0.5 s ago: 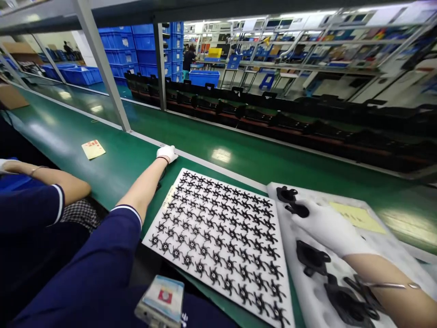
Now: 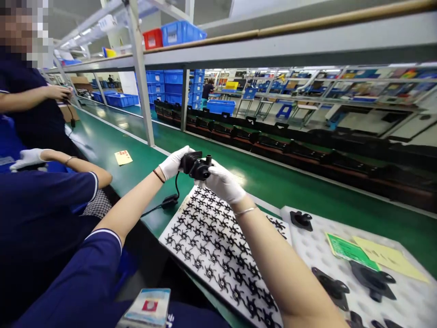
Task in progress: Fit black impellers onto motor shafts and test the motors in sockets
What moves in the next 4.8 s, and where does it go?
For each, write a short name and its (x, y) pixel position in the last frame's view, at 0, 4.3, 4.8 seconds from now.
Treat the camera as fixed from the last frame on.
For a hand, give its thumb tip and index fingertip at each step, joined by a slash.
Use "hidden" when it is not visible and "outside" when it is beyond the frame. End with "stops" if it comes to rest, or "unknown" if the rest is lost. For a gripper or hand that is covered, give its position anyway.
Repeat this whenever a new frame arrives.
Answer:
white foam tray of black impellers: (222, 248) (223, 242) (246, 209)
black motor with power cable: (189, 161) (181, 146) (181, 146)
left hand: (190, 144)/(193, 154) (166, 247)/(163, 219) (197, 183)/(184, 159)

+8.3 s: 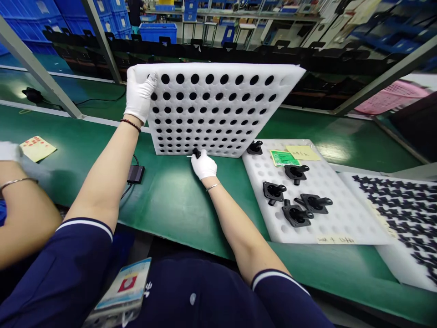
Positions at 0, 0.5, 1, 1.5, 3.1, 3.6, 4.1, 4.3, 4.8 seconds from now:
white foam tray of black impellers: (208, 109) (219, 110) (221, 110) (223, 109) (211, 112) (207, 107) (211, 108) (210, 107) (205, 110)
black plastic pump housing: hidden (182, 156) (173, 153) (165, 144) hidden (196, 146) (205, 145) (208, 150) (223, 150)
left hand: (156, 71)/(139, 54) (159, 69)/(145, 55) (159, 73)/(151, 69) (164, 69)/(152, 69) (158, 63)/(148, 74) (162, 64)/(147, 72) (157, 69)/(145, 71) stops

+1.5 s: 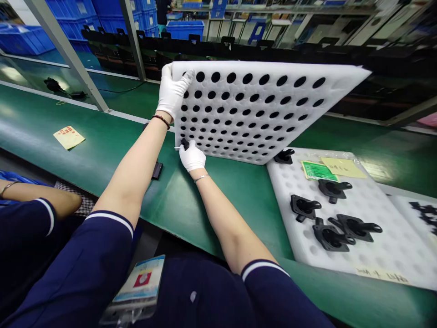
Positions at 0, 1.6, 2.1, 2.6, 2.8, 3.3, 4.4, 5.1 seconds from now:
white foam tray of black impellers: (254, 111) (239, 114) (236, 108) (239, 109) (238, 109) (233, 111) stops
black plastic pump housing: (185, 144) hidden (217, 148) (226, 147) (229, 153) (246, 154) (275, 146) (263, 143)
left hand: (196, 67)/(183, 67) (190, 62)/(178, 72) (196, 62)/(178, 71) (188, 67)/(175, 69) (187, 69)/(174, 70) (189, 69)/(175, 67) (186, 75)/(172, 72) (183, 79)/(169, 73)

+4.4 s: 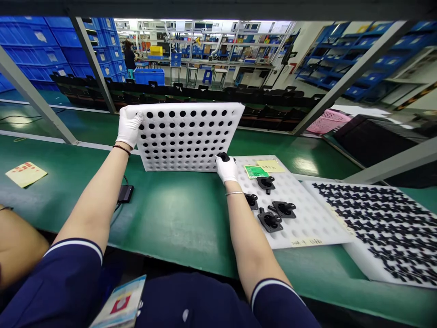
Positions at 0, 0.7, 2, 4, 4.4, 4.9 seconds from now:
black plastic pump housing: (223, 157) (215, 156) (185, 160) (157, 159) (169, 161) (176, 152)
right hand: (218, 158)/(221, 160) (209, 159)/(212, 160) (181, 161)/(184, 163) (152, 158)/(156, 158) (162, 158)/(165, 159) (172, 156)/(175, 157)

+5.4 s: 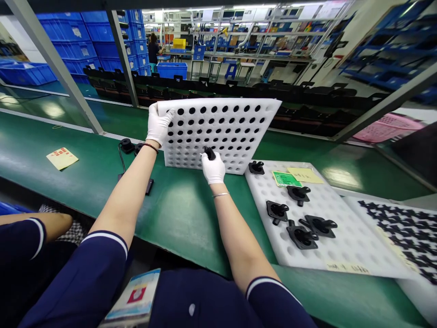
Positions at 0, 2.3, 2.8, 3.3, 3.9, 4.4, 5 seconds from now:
black plastic pump housing: (210, 153) hidden (259, 145) (256, 143) (236, 147) (226, 147) (208, 146)
left hand: (176, 107)/(163, 105) (169, 116)/(155, 109) (165, 119)/(155, 109) (166, 118)/(156, 111) (168, 117)/(156, 109) stops

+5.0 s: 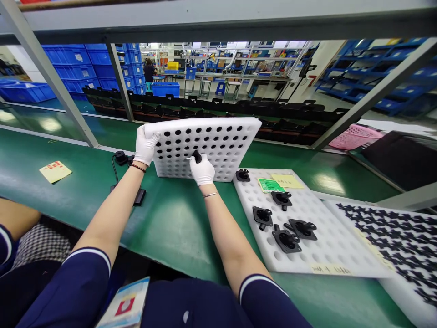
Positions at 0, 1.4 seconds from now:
black plastic pump housing: (197, 157) (173, 156)
right hand: (194, 160)/(196, 162) (169, 160)/(173, 161)

